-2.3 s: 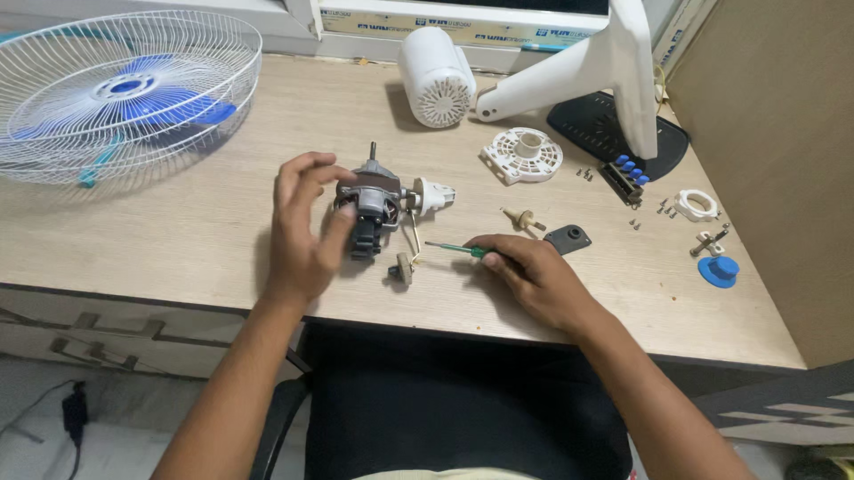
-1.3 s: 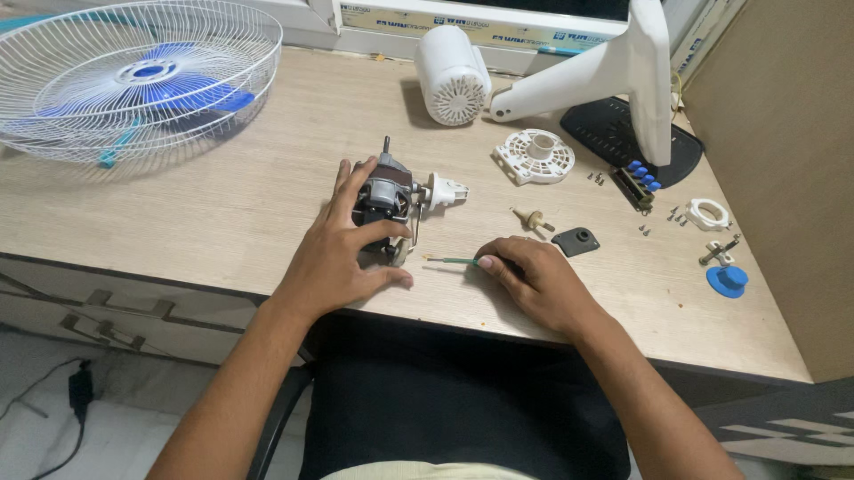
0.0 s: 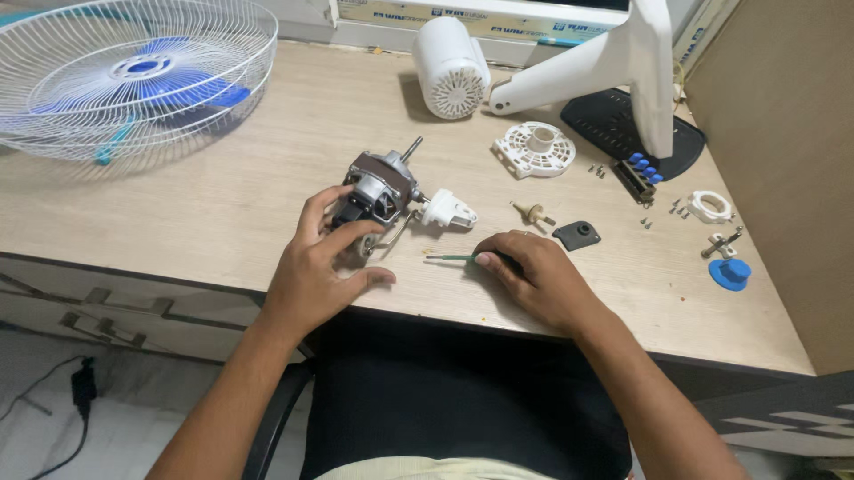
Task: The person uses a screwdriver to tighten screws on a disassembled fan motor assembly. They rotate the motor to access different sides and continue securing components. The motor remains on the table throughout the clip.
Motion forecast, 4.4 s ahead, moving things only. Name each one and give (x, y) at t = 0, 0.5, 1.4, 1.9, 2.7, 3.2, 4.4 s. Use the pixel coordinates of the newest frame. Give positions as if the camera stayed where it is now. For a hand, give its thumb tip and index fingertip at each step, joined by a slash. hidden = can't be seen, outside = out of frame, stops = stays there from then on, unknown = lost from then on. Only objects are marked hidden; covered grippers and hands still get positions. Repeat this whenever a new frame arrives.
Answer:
green-handled screwdriver: (468, 257) (466, 258) (426, 258) (422, 257) (420, 256) (414, 256) (410, 264)
left hand: (390, 279)/(379, 233) (383, 265)/(379, 232) (380, 266)/(386, 225) (379, 268)/(384, 222) (367, 256)/(378, 221) (355, 254)/(376, 222) (356, 257)/(376, 223)
right hand: (480, 260)/(479, 256) (476, 260)/(476, 256) (436, 257)/(440, 262) (430, 252)/(433, 269) (426, 266)/(419, 254) (425, 269)/(418, 246) (422, 266)/(420, 272)

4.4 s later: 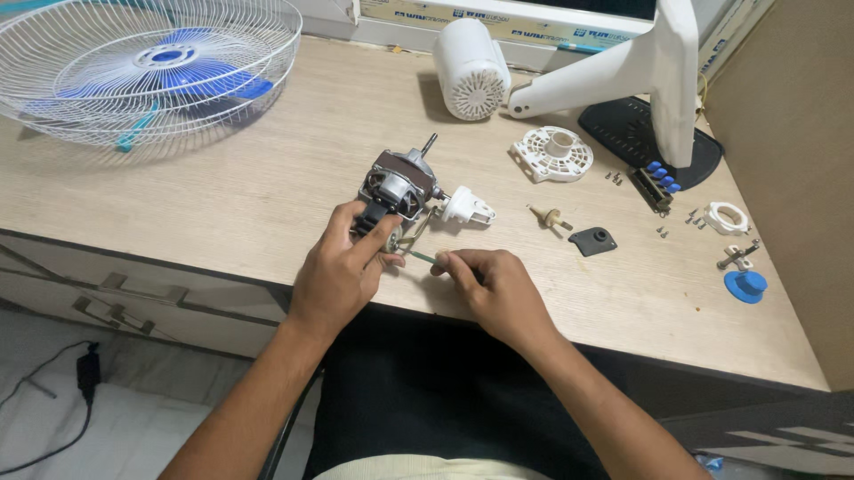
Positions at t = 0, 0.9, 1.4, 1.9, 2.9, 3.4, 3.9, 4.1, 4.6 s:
left hand: (377, 251)/(399, 217) (376, 253)/(400, 215) (377, 253)/(401, 217) (378, 256)/(402, 218) (390, 253)/(403, 218) (389, 251)/(404, 217) (396, 253)/(405, 219) (399, 253)/(406, 217) (392, 252)/(404, 216)
right hand: (443, 262)/(440, 268) (449, 270)/(440, 252) (445, 257)/(445, 251) (445, 268)/(438, 252) (433, 265)/(435, 250) (436, 261)/(439, 251) (434, 260)/(437, 253) stops

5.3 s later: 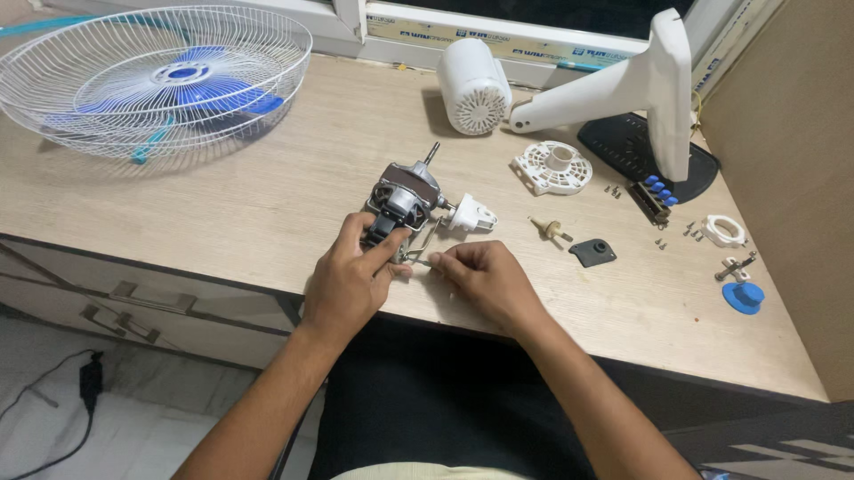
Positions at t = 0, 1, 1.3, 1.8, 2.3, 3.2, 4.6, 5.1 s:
right hand: (433, 260)/(436, 282) (433, 266)/(432, 263) (440, 277)/(432, 260) (445, 279)/(435, 265) (444, 283)/(443, 272) (447, 277)/(446, 264) (447, 279)/(439, 259) (449, 279)/(437, 262)

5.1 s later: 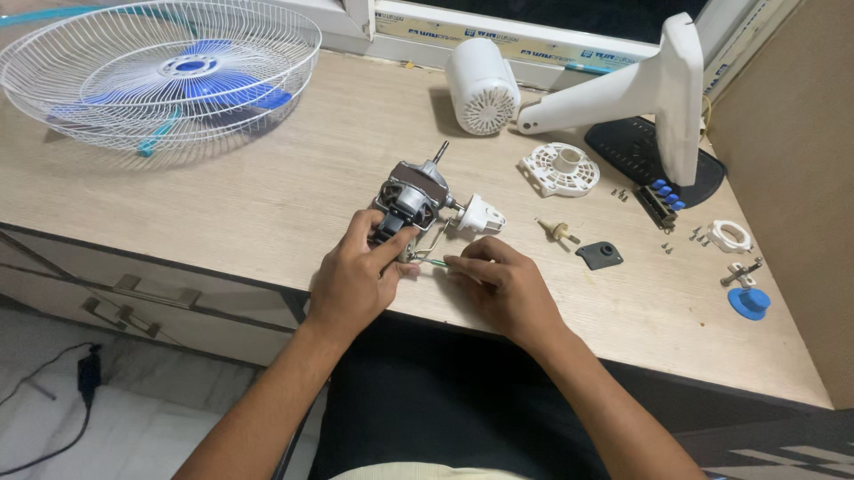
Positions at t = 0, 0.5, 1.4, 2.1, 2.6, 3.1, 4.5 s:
green-handled screwdriver: (443, 264) (444, 263) (445, 263) (448, 266) (471, 264) (444, 260) (446, 260)
right hand: (456, 278)/(445, 261) (457, 277)/(448, 258) (458, 277)/(450, 262) (459, 284)/(458, 271) (459, 272)/(456, 264) (428, 261)/(425, 260) (426, 269)/(425, 267)

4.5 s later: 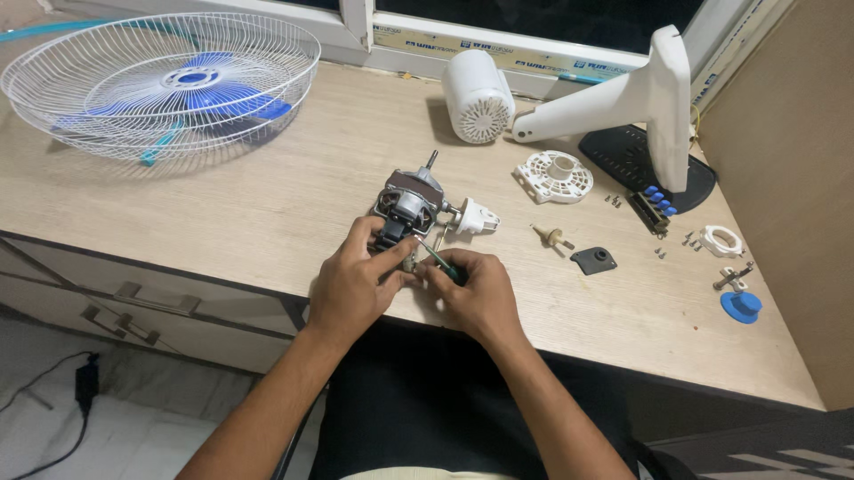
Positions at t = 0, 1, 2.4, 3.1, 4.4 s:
green-handled screwdriver: (444, 265) (444, 265) (463, 273) stops
right hand: (425, 274)/(424, 272) (427, 270)/(427, 271) (461, 280)/(462, 271) (467, 285)/(458, 264) (463, 284)/(455, 267)

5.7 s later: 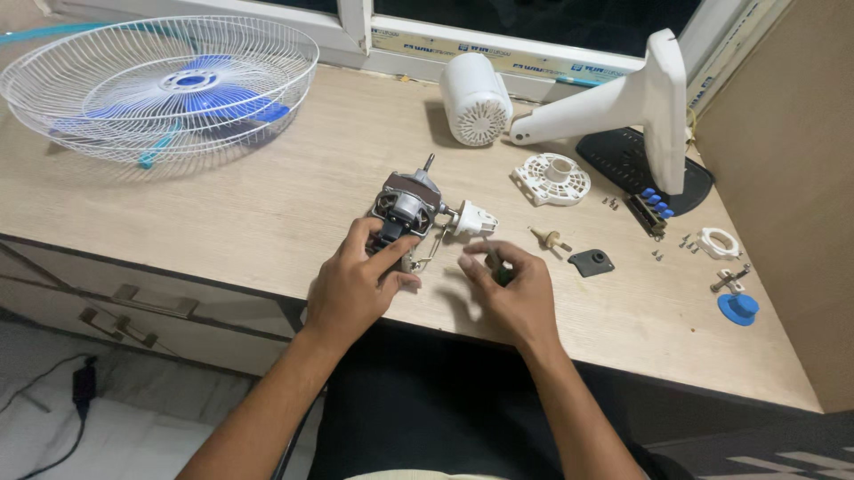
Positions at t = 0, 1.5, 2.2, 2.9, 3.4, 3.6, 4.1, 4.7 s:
green-handled screwdriver: (496, 261) (449, 272) (446, 273) (457, 269) (466, 267) stops
left hand: (421, 282)/(418, 240) (410, 279)/(418, 240) (407, 280)/(420, 237) (419, 280)/(414, 243) (429, 290)/(422, 244) (433, 301)/(422, 246) (430, 285)/(412, 251) (430, 284)/(411, 252)
right hand: (464, 263)/(467, 254) (427, 267)/(427, 266) (430, 268)/(428, 270) (434, 266)/(429, 271) (439, 262)/(435, 267) stops

